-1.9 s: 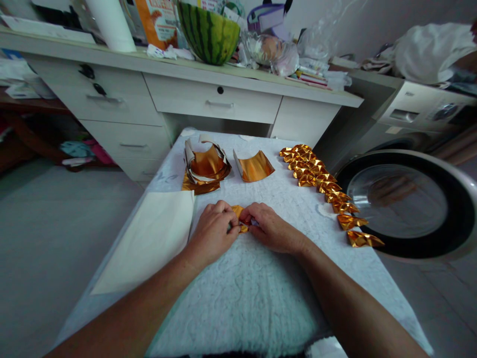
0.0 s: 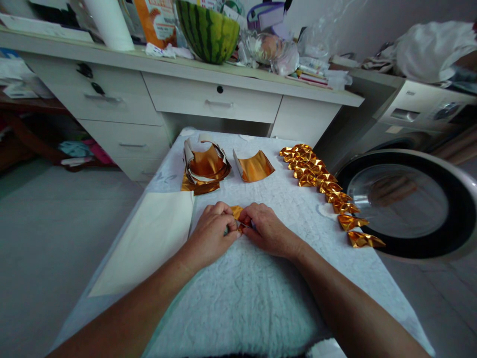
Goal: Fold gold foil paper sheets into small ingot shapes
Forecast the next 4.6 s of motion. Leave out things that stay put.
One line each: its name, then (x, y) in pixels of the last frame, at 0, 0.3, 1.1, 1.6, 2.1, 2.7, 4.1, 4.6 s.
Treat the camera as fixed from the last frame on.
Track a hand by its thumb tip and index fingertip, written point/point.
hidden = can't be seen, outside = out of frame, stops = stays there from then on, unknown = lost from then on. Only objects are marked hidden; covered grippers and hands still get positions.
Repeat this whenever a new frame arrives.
left hand: (238, 232)/(233, 235) (237, 230)/(233, 235) (234, 227)/(234, 232) (233, 228)/(235, 229) (233, 229)/(238, 226) (232, 231)/(239, 224) (230, 235)/(240, 223) (227, 234)/(236, 229)
right hand: (246, 229)/(242, 225) (245, 229)/(242, 224) (247, 229)/(242, 224) (246, 228)/(241, 223) (245, 228)/(241, 219) (254, 228)/(236, 202) (243, 231)/(239, 229) (240, 234)/(237, 228)

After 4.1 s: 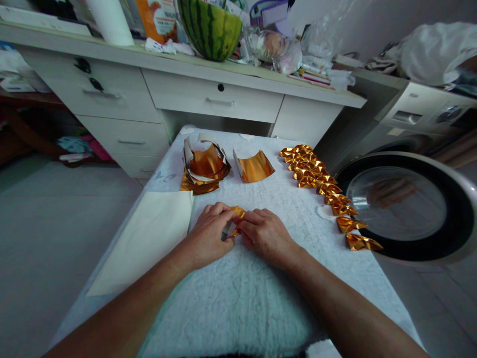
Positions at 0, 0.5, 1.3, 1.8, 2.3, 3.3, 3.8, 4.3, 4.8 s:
left hand: (229, 236)/(238, 224) (226, 234)/(235, 229) (229, 231)/(235, 233) (226, 225)/(229, 214) (233, 224)/(232, 229) (230, 223)/(231, 227) (229, 221)/(224, 227) (226, 220)/(229, 222) (235, 223)/(231, 224)
right hand: (242, 231)/(238, 229) (239, 235)/(235, 229) (239, 236)/(238, 231) (251, 220)/(247, 224) (256, 224)/(250, 226) (251, 221)/(250, 226) (250, 218)/(254, 225) (251, 217)/(249, 219) (243, 221)/(243, 222)

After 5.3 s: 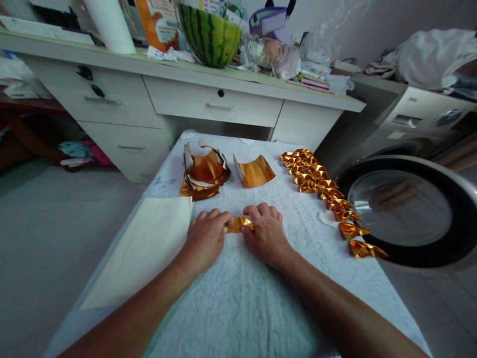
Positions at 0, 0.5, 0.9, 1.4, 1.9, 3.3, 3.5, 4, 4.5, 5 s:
left hand: (223, 227)/(232, 229) (218, 229)/(232, 228) (216, 230)/(233, 228) (213, 232)/(233, 228) (232, 235)/(234, 227) (232, 221)/(240, 217) (229, 221)/(237, 217) (225, 223)/(235, 214) (223, 223)/(234, 213) (230, 224)/(238, 214)
right hand: (245, 226)/(244, 215) (256, 225)/(252, 200) (261, 226)/(254, 200) (263, 226)/(254, 203) (253, 229)/(247, 225) (252, 222)/(250, 224) (256, 224)/(247, 221) (257, 223)/(249, 224) (253, 228)/(246, 226) (257, 225)/(251, 222)

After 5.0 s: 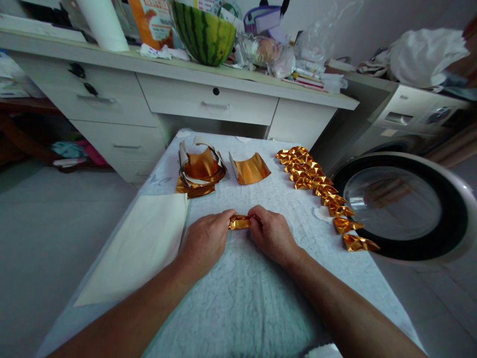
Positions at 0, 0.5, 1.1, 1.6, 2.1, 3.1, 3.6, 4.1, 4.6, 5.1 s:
left hand: (226, 221)/(234, 211) (224, 221)/(231, 212) (224, 222)/(232, 212) (223, 220)/(230, 212) (223, 220)/(230, 214) (225, 220)/(232, 215) (225, 221)/(232, 213) (230, 224)/(237, 224) (232, 219)/(229, 223) (232, 223)/(232, 220)
right hand: (252, 221)/(247, 219) (248, 222)/(245, 223) (248, 221)/(244, 220) (246, 225)/(241, 223) (246, 225)/(241, 226) (249, 220)/(246, 222) (249, 221)/(245, 221) (250, 220)/(251, 222) (257, 227)/(251, 221) (258, 232)/(254, 219)

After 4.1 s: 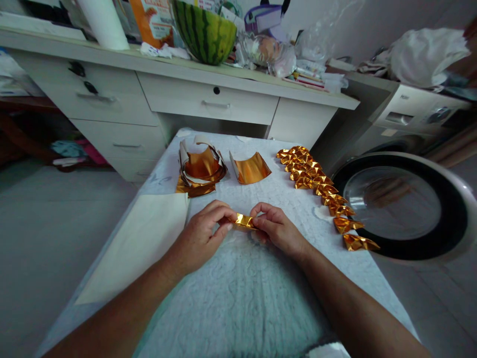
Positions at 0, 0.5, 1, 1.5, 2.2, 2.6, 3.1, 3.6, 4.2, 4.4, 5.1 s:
left hand: (230, 224)/(237, 224) (232, 219)/(229, 223) (232, 222)/(232, 220) (233, 229)/(232, 225) (235, 226)/(231, 224) (236, 227)/(229, 225) (237, 225)/(228, 225) (235, 222)/(226, 222) (235, 222)/(230, 223) (236, 222)/(231, 223) (229, 222)/(235, 225)
right hand: (251, 219)/(252, 222) (258, 227)/(252, 221) (259, 231)/(254, 218) (259, 232)/(254, 222) (257, 232)/(255, 224) (258, 229)/(256, 224) (260, 220)/(257, 218) (256, 222)/(257, 221) (257, 221)/(258, 222) (256, 220)/(257, 222) (262, 211)/(258, 205)

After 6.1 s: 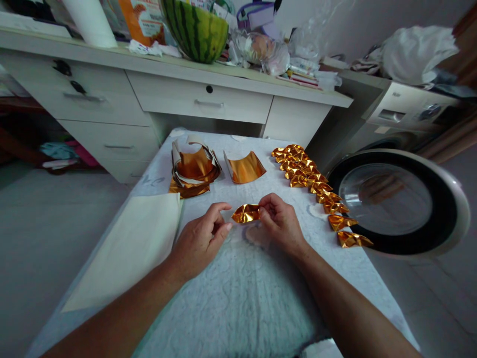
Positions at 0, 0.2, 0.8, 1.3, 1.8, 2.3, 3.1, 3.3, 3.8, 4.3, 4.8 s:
folded gold foil ingot: (247, 213) (266, 201) (301, 190) stops
gold foil sheet: (245, 168) (245, 168) (245, 168) (245, 168) (245, 168) (245, 167) (243, 166) (243, 167) (245, 169) (250, 183) (240, 201)
left hand: (229, 224)/(232, 210) (229, 228)/(235, 217) (229, 231)/(234, 228) (229, 231)/(234, 232) (230, 230)/(235, 232) (231, 232)/(236, 234) (230, 233)/(236, 237) (231, 232)/(237, 236) (231, 232)/(237, 236) (225, 219)/(228, 211) (227, 221)/(230, 210)
right hand: (261, 210)/(259, 210) (280, 196)/(278, 197) (317, 189)/(312, 187) (318, 188)/(314, 186) (275, 190)/(272, 192) (239, 185)/(237, 174) (240, 181)/(237, 186) (241, 179)/(239, 184) (239, 180)/(240, 184) (252, 199)/(247, 198) (254, 204)/(262, 191)

